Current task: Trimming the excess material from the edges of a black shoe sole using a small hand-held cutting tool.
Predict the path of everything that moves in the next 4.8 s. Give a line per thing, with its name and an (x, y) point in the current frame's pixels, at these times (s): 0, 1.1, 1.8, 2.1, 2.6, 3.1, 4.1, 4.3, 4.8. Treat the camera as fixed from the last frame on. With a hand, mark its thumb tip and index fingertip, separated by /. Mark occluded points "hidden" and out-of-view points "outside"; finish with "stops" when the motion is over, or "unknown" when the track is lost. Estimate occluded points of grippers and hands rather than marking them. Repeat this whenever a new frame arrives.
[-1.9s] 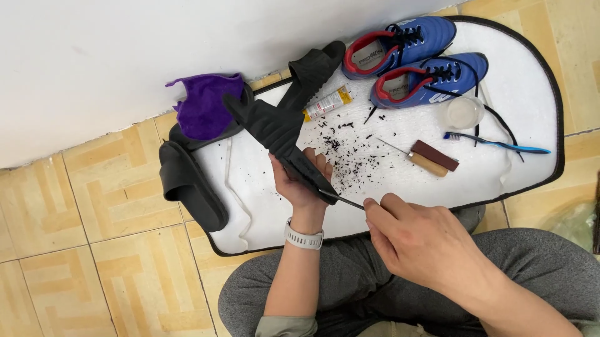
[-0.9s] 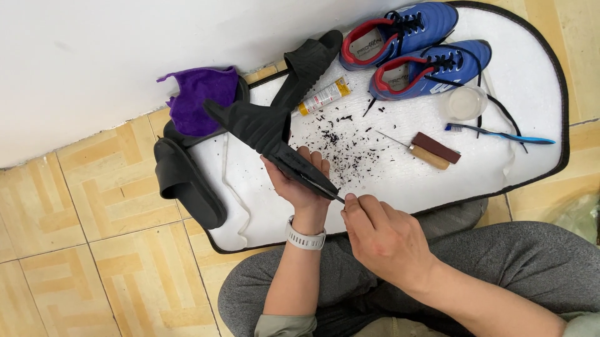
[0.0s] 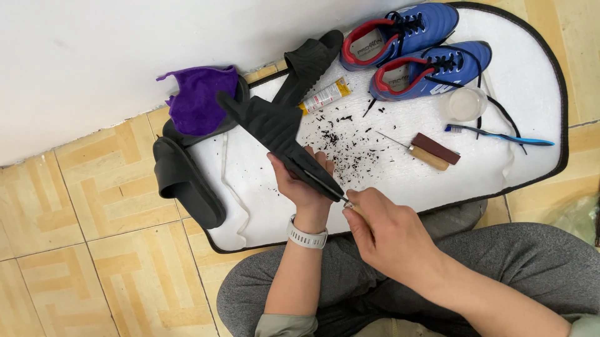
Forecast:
black slide sandal: (278, 139) (280, 143) (303, 136) (271, 128) (256, 132) (258, 137) (261, 135) (262, 136) (270, 137)
wooden-handled cutting tool with dark shaft: (348, 203) (344, 202) (375, 205) (377, 200) (347, 208) (345, 202) (341, 204) (342, 200) (338, 188)
left hand: (270, 155)/(303, 164) (275, 159)/(305, 158) (287, 153)/(296, 125) (258, 140)/(286, 156) (250, 146)/(279, 161) (252, 154)/(286, 155) (252, 154)/(284, 155) (253, 154)/(290, 151) (263, 152)/(298, 154)
right hand: (350, 215)/(352, 199) (344, 210)/(350, 194) (377, 213)/(378, 211) (379, 213)/(381, 205) (348, 217)/(348, 204) (348, 213)/(349, 196) (341, 213)/(346, 203) (343, 208)/(349, 200) (346, 188)/(350, 195)

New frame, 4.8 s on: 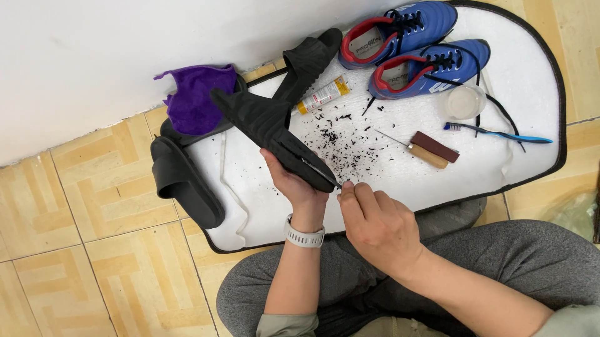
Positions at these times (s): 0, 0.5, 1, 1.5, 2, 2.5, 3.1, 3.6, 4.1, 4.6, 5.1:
black slide sandal: (270, 136) (263, 134) (273, 134) (272, 132) (293, 132) (287, 132) (297, 133) (290, 131) (258, 135) (251, 140) (256, 141)
wooden-handled cutting tool with dark shaft: (339, 187) (343, 197) (348, 194) (349, 196) (347, 177) (347, 183) (350, 174) (346, 182) (352, 199) (341, 213) (336, 205)
left hand: (263, 151)/(298, 153) (254, 150)/(288, 151) (263, 148)/(289, 139) (262, 149)/(286, 135) (282, 142)/(312, 142) (277, 147)/(305, 143) (284, 140)/(316, 141) (277, 141)/(306, 145) (248, 150)/(277, 152) (251, 153)/(284, 166) (258, 156)/(290, 170)
right hand: (348, 187)/(351, 194) (348, 201)/(353, 200) (352, 197)/(356, 197) (353, 203)/(357, 194) (350, 180)/(356, 179) (350, 186)/(356, 187) (354, 176)/(359, 180) (351, 186)/(355, 185) (352, 207)/(357, 193) (341, 220)/(345, 206) (336, 211)/(344, 204)

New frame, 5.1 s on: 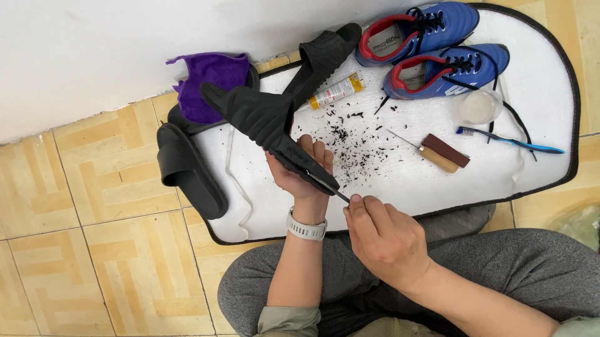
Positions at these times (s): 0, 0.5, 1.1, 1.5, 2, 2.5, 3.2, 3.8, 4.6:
black slide sandal: (269, 133) (283, 133) (292, 130) (294, 128) (298, 126) (276, 133) (289, 134) (296, 131) (290, 132)
wooden-handled cutting tool with dark shaft: (348, 202) (349, 198) (351, 197) (356, 192) (355, 191) (358, 212) (352, 209) (349, 200) (357, 211)
left hand: (270, 148)/(301, 165) (277, 145)/(309, 162) (281, 146)/(317, 152) (284, 141)/(316, 150) (287, 139)/(313, 151) (278, 148)/(311, 162) (289, 151)/(313, 119) (280, 145)/(320, 162) (281, 146)/(314, 161)
right hand: (348, 209)/(357, 201) (349, 207)/(357, 197) (351, 203)/(360, 191) (356, 200)/(362, 189) (353, 194)/(359, 192) (356, 220)/(356, 216) (350, 214)/(351, 214) (348, 204)/(348, 202) (356, 214)/(356, 212)

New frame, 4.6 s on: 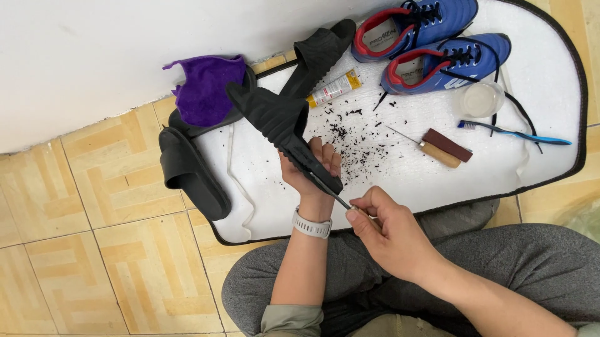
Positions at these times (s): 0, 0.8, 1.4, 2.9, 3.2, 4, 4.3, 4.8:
black slide sandal: (285, 133) (295, 131) (302, 128) (288, 132) (277, 130) (294, 127) (297, 126) (306, 122)
wooden-handled cutting tool with dark shaft: (352, 210) (346, 197) (349, 191) (344, 202) (348, 205) (346, 192) (354, 190) (365, 189)
left hand: (276, 147)/(309, 161) (286, 147)/(320, 162) (292, 146)/(325, 162) (270, 141)/(312, 156) (268, 144)/(303, 158) (285, 146)/(316, 159) (284, 139)/(314, 153) (292, 136)/(323, 142)
right hand: (351, 213)/(352, 211) (345, 202)/(349, 199) (351, 192)/(354, 193) (346, 204)/(347, 204) (349, 207)/(350, 206) (343, 194)/(350, 192) (352, 193)/(348, 184) (365, 188)/(348, 166)

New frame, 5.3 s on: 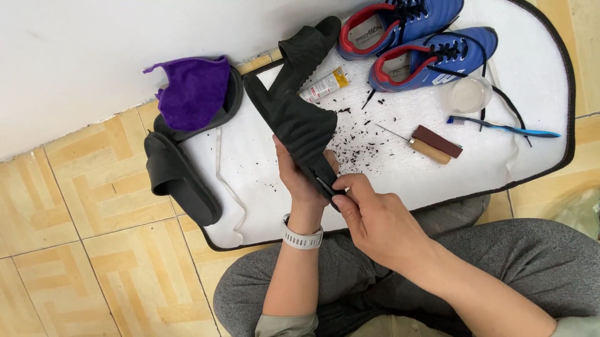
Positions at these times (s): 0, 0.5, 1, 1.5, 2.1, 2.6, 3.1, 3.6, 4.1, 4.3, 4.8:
black slide sandal: (299, 136) (301, 137) (280, 140) (285, 139) (284, 137) (289, 136) (289, 137) (273, 144) (262, 147) stops
wooden-handled cutting tool with dark shaft: (335, 196) (333, 195) (341, 204) (335, 193) (336, 192) (339, 189) (339, 192) (340, 206) (348, 207) (343, 204) (348, 205)
left hand: (273, 140)/(314, 152) (282, 145)/(318, 164) (261, 144)/(298, 157) (270, 148)/(304, 164) (266, 146)/(302, 156) (269, 148)/(307, 151) (269, 143)/(306, 157) (264, 150)/(295, 155) (254, 155)/(287, 164) (249, 154)/(280, 164) (254, 154)/(278, 151)
right hand: (342, 200)/(337, 187) (341, 206)/(342, 195) (342, 212)/(343, 187) (343, 201)/(343, 192) (347, 197)/(345, 186) (346, 194)/(347, 189) (346, 195)/(347, 188) (342, 217)/(345, 208) (344, 210)/(355, 198) (339, 212)/(347, 191) (359, 205)/(344, 211)

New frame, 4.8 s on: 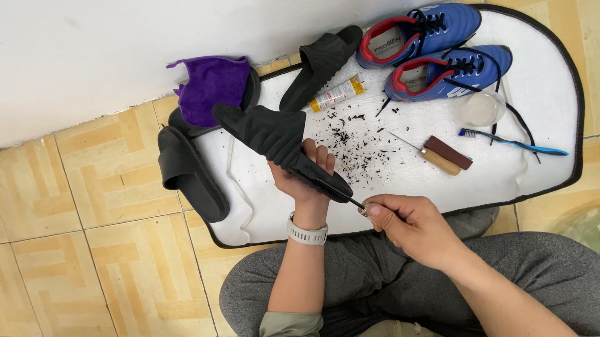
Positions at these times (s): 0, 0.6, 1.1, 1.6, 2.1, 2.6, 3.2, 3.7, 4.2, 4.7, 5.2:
black slide sandal: (281, 147) (282, 146) (269, 150) (297, 149) (301, 143) (296, 131) (274, 137) (262, 153) (239, 184) (248, 180) (250, 179)
wooden-handled cutting tool with dark shaft: (365, 209) (374, 219) (373, 213) (369, 210) (375, 204) (436, 147) (403, 158) (412, 156) stops
wooden-handled awl with thin silver needle: (424, 152) (424, 152) (424, 152) (424, 152) (424, 152) (424, 152) (424, 152) (423, 133) (347, 241) (343, 232) (372, 229)
left hand: (274, 152)/(298, 151) (275, 150)/(304, 164) (263, 157)/(294, 160) (286, 151)/(317, 163) (286, 148)/(319, 167) (274, 140)/(293, 120) (257, 143)/(288, 153) (254, 159)/(281, 167) (239, 191)/(278, 195) (248, 192)/(285, 190) (246, 191)/(278, 193)
right hand: (377, 208)/(361, 213) (379, 204)/(373, 234) (371, 217)/(377, 213) (368, 211)/(376, 206) (377, 204)/(385, 202) (443, 159)/(456, 157) (416, 154)/(421, 147) (422, 140)/(428, 133) (349, 263)/(328, 217) (354, 249)/(353, 237) (390, 254)/(373, 231)

